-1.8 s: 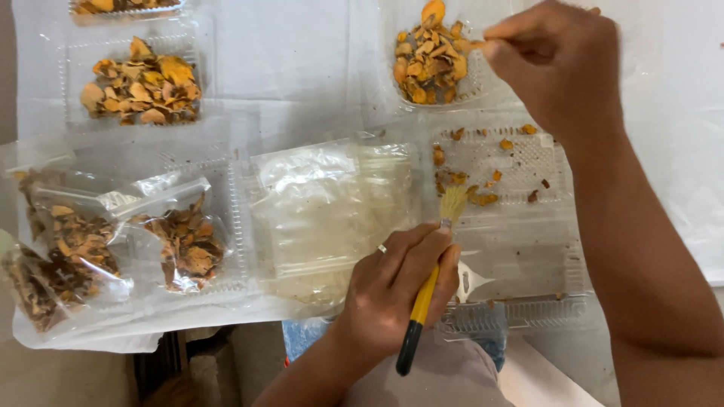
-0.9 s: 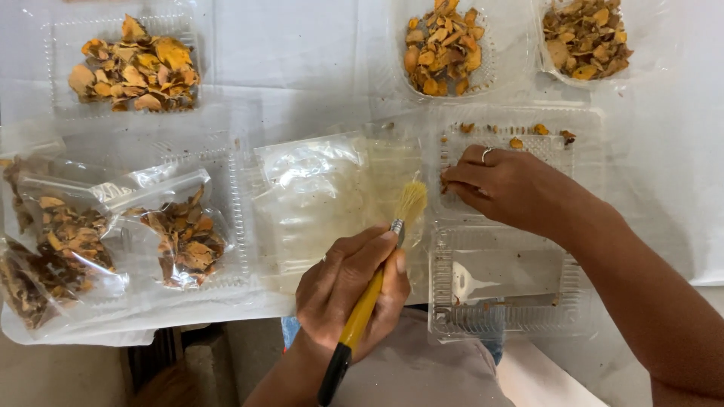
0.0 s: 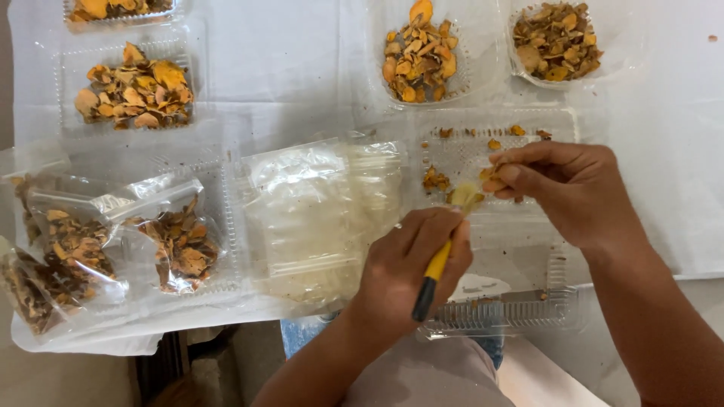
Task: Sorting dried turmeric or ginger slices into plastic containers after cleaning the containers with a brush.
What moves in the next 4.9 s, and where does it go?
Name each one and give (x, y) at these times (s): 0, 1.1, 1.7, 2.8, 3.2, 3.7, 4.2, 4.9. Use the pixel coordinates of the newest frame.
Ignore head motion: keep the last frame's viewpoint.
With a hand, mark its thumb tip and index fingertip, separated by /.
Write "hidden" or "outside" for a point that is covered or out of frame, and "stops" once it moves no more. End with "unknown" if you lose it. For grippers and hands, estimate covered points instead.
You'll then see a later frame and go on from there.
yellow brush with black-tipped handle: (442, 251) (377, 257) (365, 262) (440, 260) (416, 270) (397, 268) (426, 264) (377, 265)
open clear clamshell container with crumbs: (498, 220) (498, 220) (498, 220) (498, 220) (498, 220) (498, 220) (507, 248) (493, 216)
dried turmeric slice: hidden hidden (434, 204) (494, 180) (461, 29) (460, 84) stops
left hand: (463, 233)/(459, 225) (401, 229)/(391, 212) (389, 230)/(380, 216) (461, 225)/(467, 236) (442, 246)/(432, 232) (420, 244)/(410, 231) (446, 245)/(434, 233) (404, 240)/(391, 222)
right hand: (504, 170)/(496, 161) (472, 200)/(448, 171) (442, 212)/(430, 206) (495, 181)/(494, 172) (471, 36)/(470, 36) (612, 156)/(623, 149) (594, 215)/(596, 205) (585, 188)/(600, 175)

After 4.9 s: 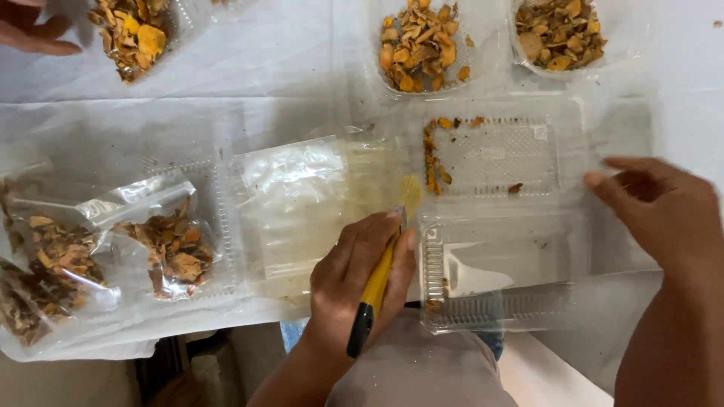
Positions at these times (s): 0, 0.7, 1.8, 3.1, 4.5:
yellow brush with black-tipped handle: (382, 266) (380, 270) (382, 280) (450, 259) (403, 283)
left hand: (410, 239)/(397, 221) (411, 241)/(394, 224) (411, 241)/(404, 235) (476, 239)/(471, 247) (430, 267)/(423, 244)
right hand: (591, 178)/(606, 164) (462, 184)/(451, 174) (476, 106)/(475, 100) (506, 173)/(492, 168) (681, 81)/(688, 68)

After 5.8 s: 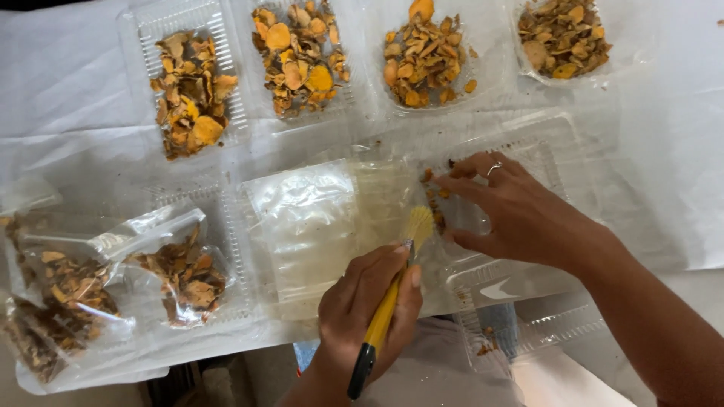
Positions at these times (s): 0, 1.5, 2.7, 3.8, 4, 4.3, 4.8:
yellow brush with black-tipped handle: (389, 301) (457, 299) (380, 310) (381, 306) (385, 309) (385, 305) (434, 306)
dried turmeric slice: hidden (442, 202) (442, 202) (442, 202) (451, 202) (465, 203) (492, 204)
left hand: (414, 278)/(404, 255) (486, 274)/(481, 258) (409, 277)/(397, 262) (406, 276)/(396, 259) (409, 283)/(400, 262) (411, 277)/(401, 261) (456, 283)/(449, 269)
right hand: (451, 238)/(435, 182) (527, 183)/(517, 187) (475, 188)/(463, 172) (447, 217)/(428, 174) (445, 213)/(433, 193) (448, 212)/(440, 200) (498, 208)/(487, 200)

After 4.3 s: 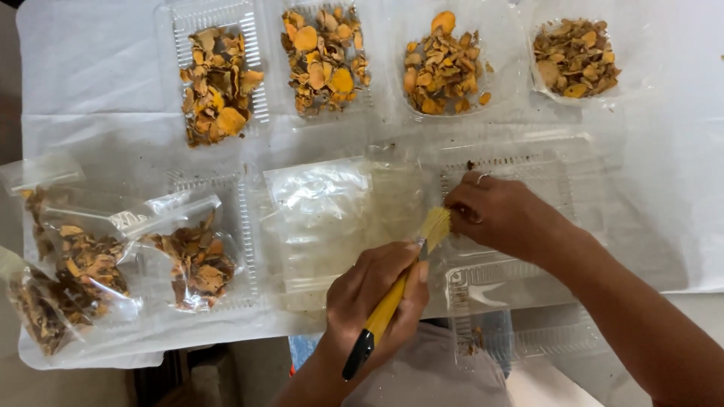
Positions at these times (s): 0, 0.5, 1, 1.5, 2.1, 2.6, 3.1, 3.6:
yellow brush with black-tipped handle: (395, 293) (443, 296) (403, 303) (398, 325) (409, 342) (394, 324) (386, 323) (365, 333)
open clear clamshell container with crumbs: (520, 258) (520, 258) (520, 258) (520, 258) (518, 252) (544, 242) (532, 252) (536, 253)
dried turmeric slice: (473, 207) (499, 209) (475, 64) hidden hidden hidden hidden hidden
left hand: (421, 267)/(413, 252) (465, 275)/(459, 261) (429, 281)/(421, 266) (427, 290)/(419, 283) (432, 316)/(417, 311) (420, 299)/(416, 285) (418, 299)/(409, 282) (398, 311)/(392, 295)
right hand: (455, 216)/(448, 204) (505, 214)/(495, 206) (487, 59)/(494, 62) (628, 219)/(639, 179) (605, 229)/(605, 221) (626, 239)/(623, 239) (608, 256)/(609, 241) (637, 259)/(627, 244)

